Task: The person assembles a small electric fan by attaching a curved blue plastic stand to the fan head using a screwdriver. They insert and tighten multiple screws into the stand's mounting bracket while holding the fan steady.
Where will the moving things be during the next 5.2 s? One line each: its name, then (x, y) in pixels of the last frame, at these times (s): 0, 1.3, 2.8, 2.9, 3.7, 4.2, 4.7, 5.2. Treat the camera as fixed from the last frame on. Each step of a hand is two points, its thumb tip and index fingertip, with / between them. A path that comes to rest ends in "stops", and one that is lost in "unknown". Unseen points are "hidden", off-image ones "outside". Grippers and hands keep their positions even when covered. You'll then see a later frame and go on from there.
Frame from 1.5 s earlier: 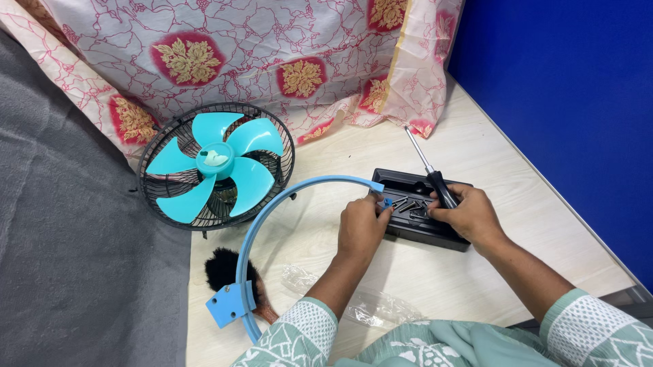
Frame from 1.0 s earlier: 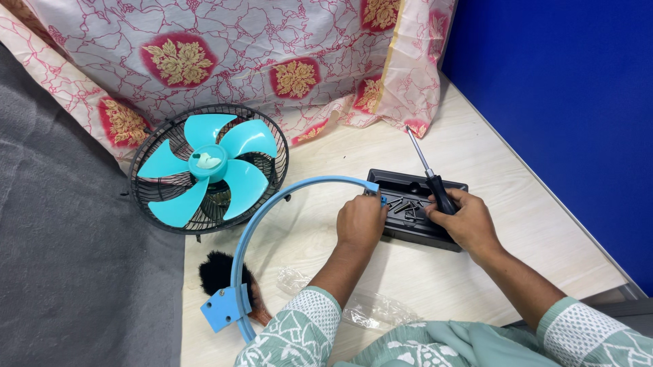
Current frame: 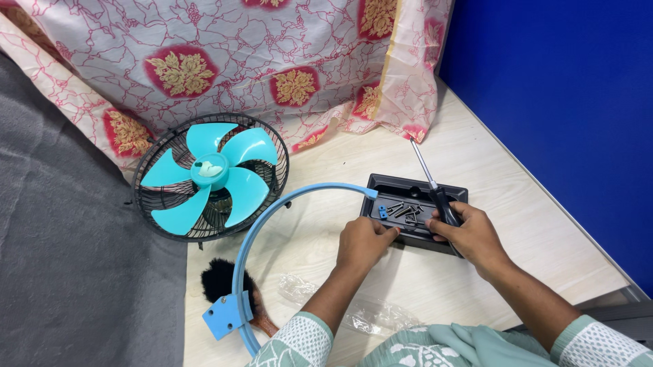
black-handled screwdriver: (437, 189) (409, 199) (401, 209) (398, 210) (407, 199) (414, 163) (376, 169) (388, 205)
curved blue plastic fan stand: (230, 313) (230, 313) (228, 314) (228, 315) (273, 238) (293, 244) (290, 236) (263, 235)
black plastic tray of screws: (413, 212) (426, 219) stops
left hand: (399, 232)/(386, 245) (275, 281)/(287, 267) (219, 348)/(250, 295) (221, 340)/(252, 304) (286, 239)/(257, 214) (306, 248)/(295, 226) (345, 225)/(345, 214) (307, 216)/(315, 235)
right hand: (427, 221)/(431, 218) (404, 232)/(406, 225) (397, 243)/(399, 234) (397, 244)/(398, 235) (398, 230)/(396, 227) (387, 205)/(399, 190) (354, 211)/(362, 202) (390, 216)/(392, 229)

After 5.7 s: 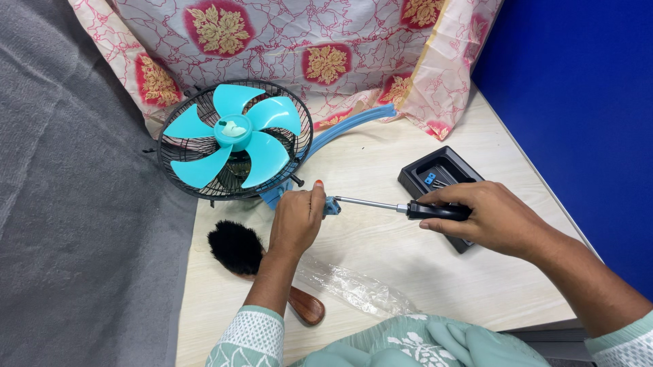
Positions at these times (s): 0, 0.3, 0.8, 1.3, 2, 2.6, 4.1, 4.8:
black-handled screwdriver: (410, 209) (410, 209) (415, 208) (420, 213) (423, 214) (420, 200) (422, 222) (421, 224)
left hand: (319, 181)/(322, 218) (319, 181)/(323, 219) (327, 183)/(326, 224) (338, 191)/(332, 224) (340, 197)/(331, 232) (331, 181)/(327, 219) (340, 200)/(335, 239) (342, 203)/(337, 240)
right hand: (419, 230)/(420, 206) (419, 230)/(419, 205) (436, 233)/(431, 203) (436, 226)/(429, 208) (432, 208)/(448, 226) (435, 219)/(432, 194) (447, 215)/(445, 226) (449, 239)/(446, 216)

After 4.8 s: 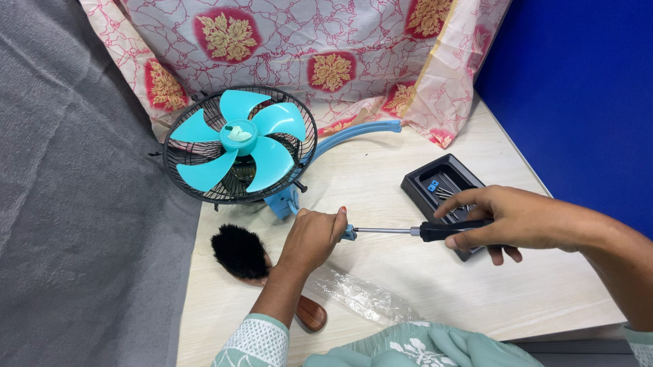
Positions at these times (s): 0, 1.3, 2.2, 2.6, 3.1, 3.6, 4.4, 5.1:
black-handled screwdriver: (423, 231) (426, 227) (429, 227) (429, 223) (428, 226) (427, 218) stops
right hand: (450, 247)/(448, 223) (457, 227)/(449, 222) (453, 212)/(461, 228) (462, 222)/(454, 216) (449, 209)/(457, 212) (470, 213)/(475, 200) (464, 226)/(461, 196) (465, 211)/(466, 191)

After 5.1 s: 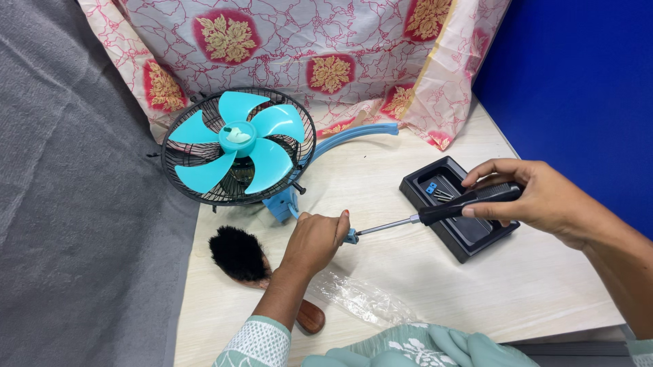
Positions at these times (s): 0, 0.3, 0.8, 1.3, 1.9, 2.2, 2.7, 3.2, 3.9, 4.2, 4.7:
black-handled screwdriver: (424, 216) (424, 221) (427, 200) (427, 193) (427, 196) (428, 200) (428, 199) (429, 198) (428, 205) stops
left hand: (347, 213)/(340, 249) (348, 215)/(339, 253) (341, 193)/(336, 231) (340, 184)/(335, 226) (342, 186)/(336, 227) (341, 185)/(336, 228) (342, 187)/(336, 227) (339, 182)/(335, 224) (340, 188)/(336, 228) stops
right hand: (465, 212)/(465, 192) (465, 232)/(460, 200) (480, 188)/(478, 177) (479, 182)/(476, 164) (475, 205)/(472, 178) (480, 176)/(474, 177) (473, 208)/(468, 162) (472, 217)/(463, 177) (470, 196)/(472, 183) (473, 202)/(474, 183) (471, 183)/(463, 185)

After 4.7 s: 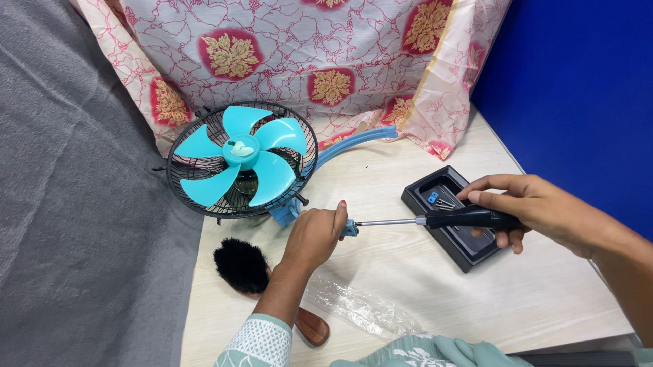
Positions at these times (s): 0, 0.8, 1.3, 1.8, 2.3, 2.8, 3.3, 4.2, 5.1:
right hand: (472, 194)/(464, 196) (475, 217)/(477, 199) (475, 195)/(467, 190) (472, 191)/(464, 197) (468, 233)/(468, 197) (469, 230)/(465, 195) (463, 214)/(465, 211) (478, 230)/(477, 198) (477, 221)/(476, 204)

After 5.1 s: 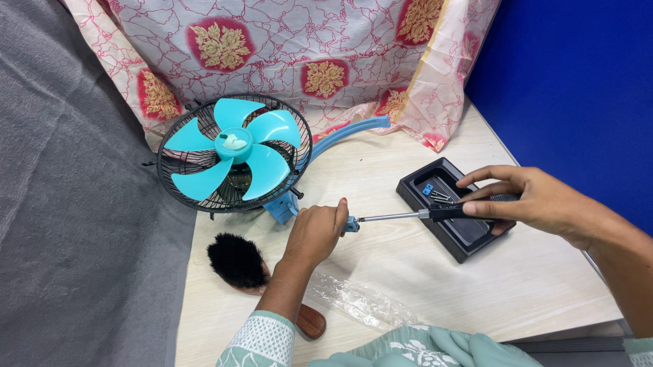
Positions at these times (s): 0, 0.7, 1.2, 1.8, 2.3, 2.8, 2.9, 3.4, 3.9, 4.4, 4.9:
black-handled screwdriver: (434, 213) (435, 215) (435, 215) (434, 214) (434, 214) (438, 216) (438, 211) (459, 201) (509, 190) (488, 183) (462, 186)
curved blue plastic fan stand: (282, 207) (282, 207) (283, 208) (282, 207) (282, 208) (283, 208) (284, 206) (295, 203) (328, 202) (344, 197) (350, 200)
left hand: (345, 200)/(340, 240) (346, 202)/(340, 240) (345, 202)/(341, 241) (345, 201)/(341, 240) (346, 201)/(341, 240) (347, 196)/(341, 237) (348, 192)/(342, 233) (366, 182)/(360, 222) (417, 181)/(407, 193) (449, 195)/(427, 210) (447, 194)/(432, 217)
right hand: (472, 211)/(471, 194) (466, 191)/(464, 189) (470, 226)/(468, 186) (470, 227)/(469, 191) (474, 220)/(476, 195) (467, 200)/(466, 200) (472, 198)/(470, 199) (493, 193)/(498, 187) (552, 192)/(551, 190) (522, 199)/(505, 190) (453, 203)/(460, 217)

